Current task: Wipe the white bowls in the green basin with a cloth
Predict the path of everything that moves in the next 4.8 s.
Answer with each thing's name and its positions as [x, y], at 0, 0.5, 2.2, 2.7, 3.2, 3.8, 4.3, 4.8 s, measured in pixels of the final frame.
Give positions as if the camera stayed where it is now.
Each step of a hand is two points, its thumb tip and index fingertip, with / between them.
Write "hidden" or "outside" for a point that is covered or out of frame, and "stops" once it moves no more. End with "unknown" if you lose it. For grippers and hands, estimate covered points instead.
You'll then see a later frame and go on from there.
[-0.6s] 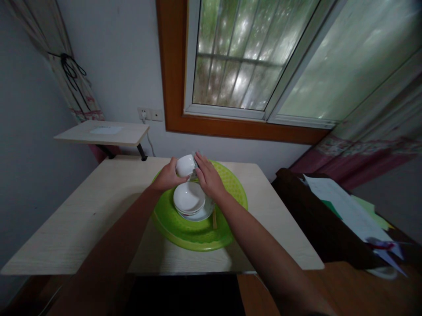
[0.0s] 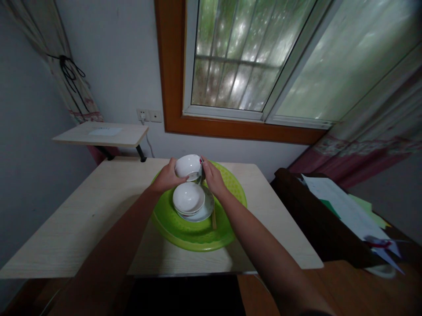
grey-blue cloth: [202, 171] [202, 170] [195, 174] [205, 173] [191, 165] [195, 173] [195, 170] [190, 172]
left hand: [189, 178]/[180, 167] [189, 180]/[182, 167] [181, 156]/[189, 161] unknown
right hand: [204, 163]/[199, 156] [203, 165]/[198, 156] [191, 178]/[190, 175] [202, 166]/[198, 162] [190, 164]/[193, 162] [198, 166]/[199, 163] [207, 167]/[201, 160] [192, 169]/[191, 167]

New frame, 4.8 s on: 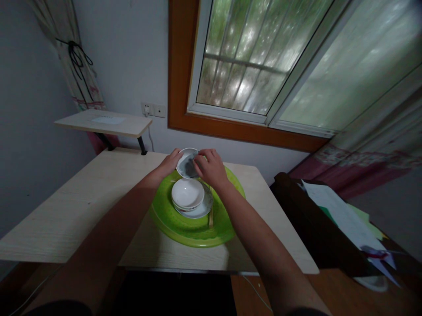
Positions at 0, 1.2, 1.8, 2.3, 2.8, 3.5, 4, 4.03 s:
grey-blue cloth: [191, 166] [190, 163] [184, 165] [187, 163] [188, 164] [181, 171] [189, 163] [189, 163]
right hand: [193, 163]/[193, 162] [183, 174]/[187, 167] [177, 183]/[179, 171] [179, 178]/[190, 170] [179, 184]/[180, 170] [178, 184]/[183, 174] [177, 182]/[184, 161] [177, 181]/[186, 161]

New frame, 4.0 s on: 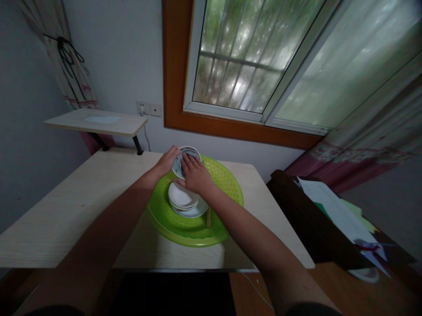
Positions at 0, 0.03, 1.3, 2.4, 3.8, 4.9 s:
right hand: [173, 181]/[181, 160] [174, 180]/[182, 159] [175, 179]/[183, 168] [172, 184]/[177, 171] [170, 182]/[173, 166] [177, 173]/[183, 171]

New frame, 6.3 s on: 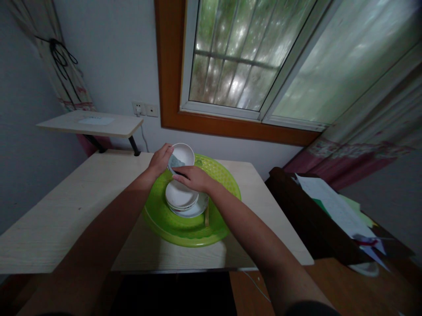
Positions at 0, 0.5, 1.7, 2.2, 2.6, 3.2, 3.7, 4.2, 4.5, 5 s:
grey-blue cloth: [176, 163] [182, 162] [187, 157] [179, 160] [186, 159] [179, 162] [193, 157] [183, 164] [193, 159] [183, 163]
right hand: [173, 176]/[172, 173] [173, 176]/[181, 174] [194, 166]/[189, 167] [171, 180]/[171, 166] [177, 172]/[180, 171] [169, 180]/[171, 166] [188, 169]/[187, 166] [173, 177]/[171, 165] [182, 177]/[185, 170] [174, 178]/[171, 164]

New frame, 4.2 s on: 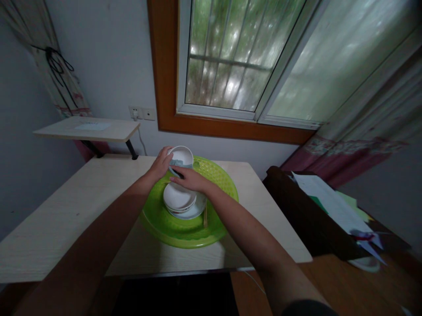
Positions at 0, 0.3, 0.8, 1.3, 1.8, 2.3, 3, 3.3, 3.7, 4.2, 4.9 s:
grey-blue cloth: [179, 166] [190, 161] [180, 165] [191, 157] [187, 157] [177, 166] [189, 158] [185, 164] [188, 163] [189, 159] [190, 157]
right hand: [170, 180]/[169, 167] [179, 179]/[182, 172] [171, 180]/[168, 167] [184, 170]/[183, 171] [185, 168]/[184, 169] [169, 185]/[166, 170] [179, 175]/[180, 169] [170, 182]/[171, 171] [175, 179]/[173, 172] [177, 177]/[177, 172] [180, 173]/[180, 173]

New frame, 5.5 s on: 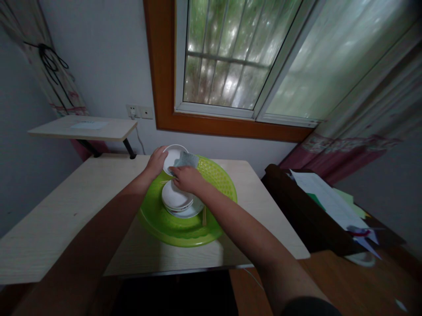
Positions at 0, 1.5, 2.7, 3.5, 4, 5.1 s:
grey-blue cloth: [187, 161] [178, 162] [173, 162] [171, 168] [182, 160] [183, 160]
right hand: [175, 178]/[171, 169] [163, 186]/[167, 167] [166, 188]/[165, 166] [167, 184]/[169, 173] [171, 178]/[178, 171] [181, 173]/[180, 173]

